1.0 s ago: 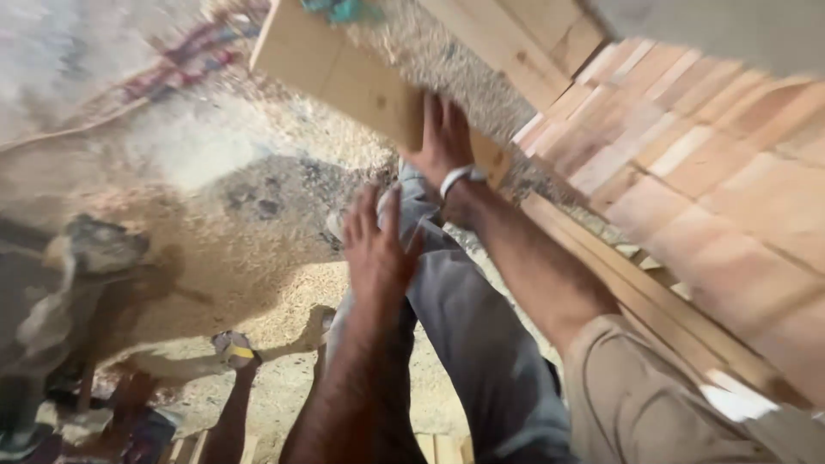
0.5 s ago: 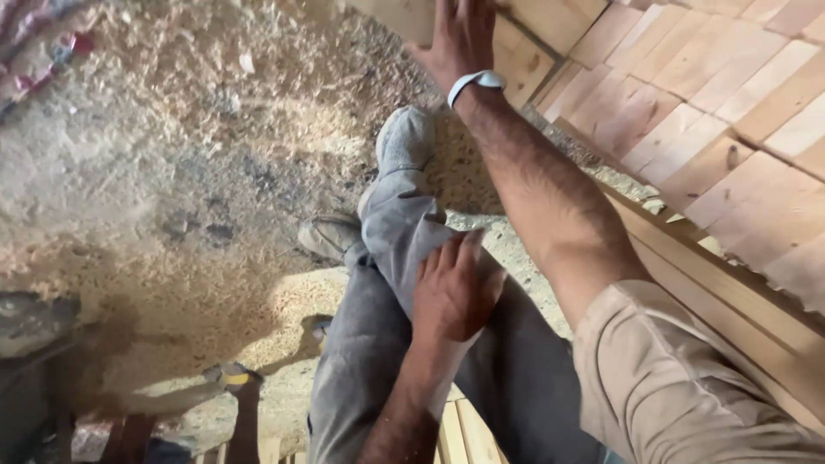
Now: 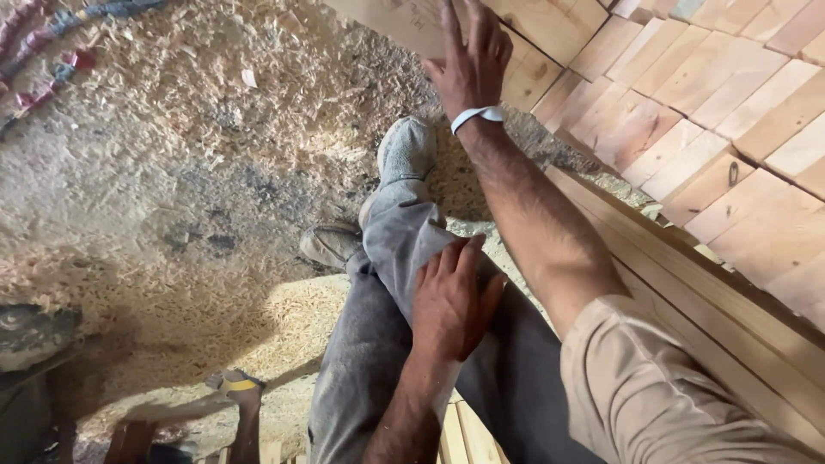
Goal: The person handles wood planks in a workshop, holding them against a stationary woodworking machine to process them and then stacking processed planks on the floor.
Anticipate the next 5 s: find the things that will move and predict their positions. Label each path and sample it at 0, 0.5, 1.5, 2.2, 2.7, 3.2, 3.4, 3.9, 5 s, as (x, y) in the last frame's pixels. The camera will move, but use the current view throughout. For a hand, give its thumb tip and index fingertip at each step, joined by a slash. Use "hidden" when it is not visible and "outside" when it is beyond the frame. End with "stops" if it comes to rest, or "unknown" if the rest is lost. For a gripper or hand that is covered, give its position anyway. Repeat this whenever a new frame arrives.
short knotty wooden plank: (423, 21) (459, 31) (604, 11) stops
left hand: (499, 282)/(479, 235) (522, 280)/(500, 234) outside outside/(508, 463) (763, 426)/(689, 355) (666, 397)/(591, 340) (648, 379)/(582, 329) (733, 315)/(668, 263) unknown
right hand: (423, 62)/outside (466, 73)/(488, 52) outside (824, 417)/(789, 383) outside outside outside outside unknown

